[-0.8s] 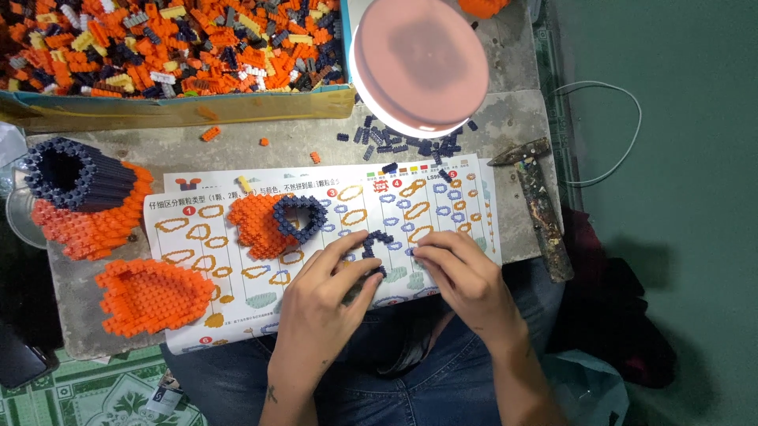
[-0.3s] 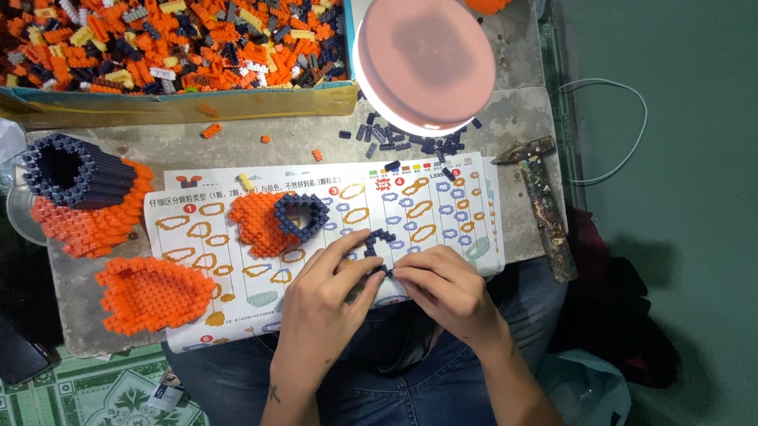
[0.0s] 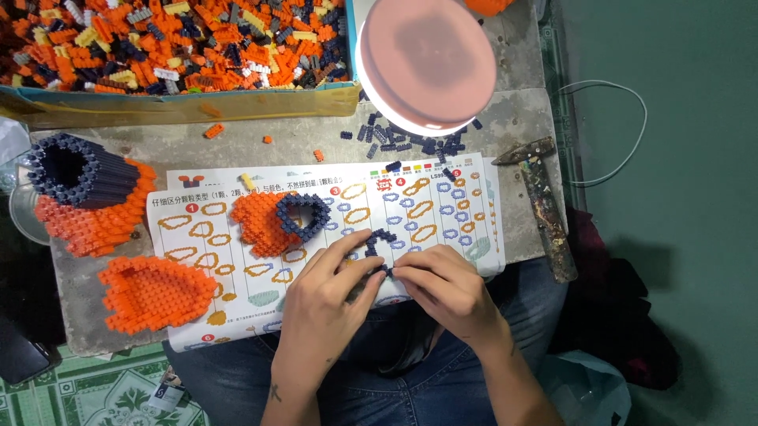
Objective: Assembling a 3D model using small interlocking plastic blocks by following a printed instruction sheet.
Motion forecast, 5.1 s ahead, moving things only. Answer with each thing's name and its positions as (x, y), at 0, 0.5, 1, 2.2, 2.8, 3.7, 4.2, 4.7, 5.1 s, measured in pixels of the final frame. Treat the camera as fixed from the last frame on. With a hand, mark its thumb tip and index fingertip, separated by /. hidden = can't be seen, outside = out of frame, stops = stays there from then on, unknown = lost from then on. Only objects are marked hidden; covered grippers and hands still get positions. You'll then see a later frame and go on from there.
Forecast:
short navy block: (346, 135) (346, 135) (346, 135) (346, 135) (346, 135) (346, 135) (445, 221) (440, 259) (432, 253)
right hand: (401, 282)/(397, 272) (403, 281)/(395, 272) (406, 283)/(394, 272) (402, 173)/(397, 156) (394, 134)/(394, 117) (364, 132)/(365, 122) (443, 229)/(446, 219) (438, 271)/(438, 254) (437, 269)/(437, 260)

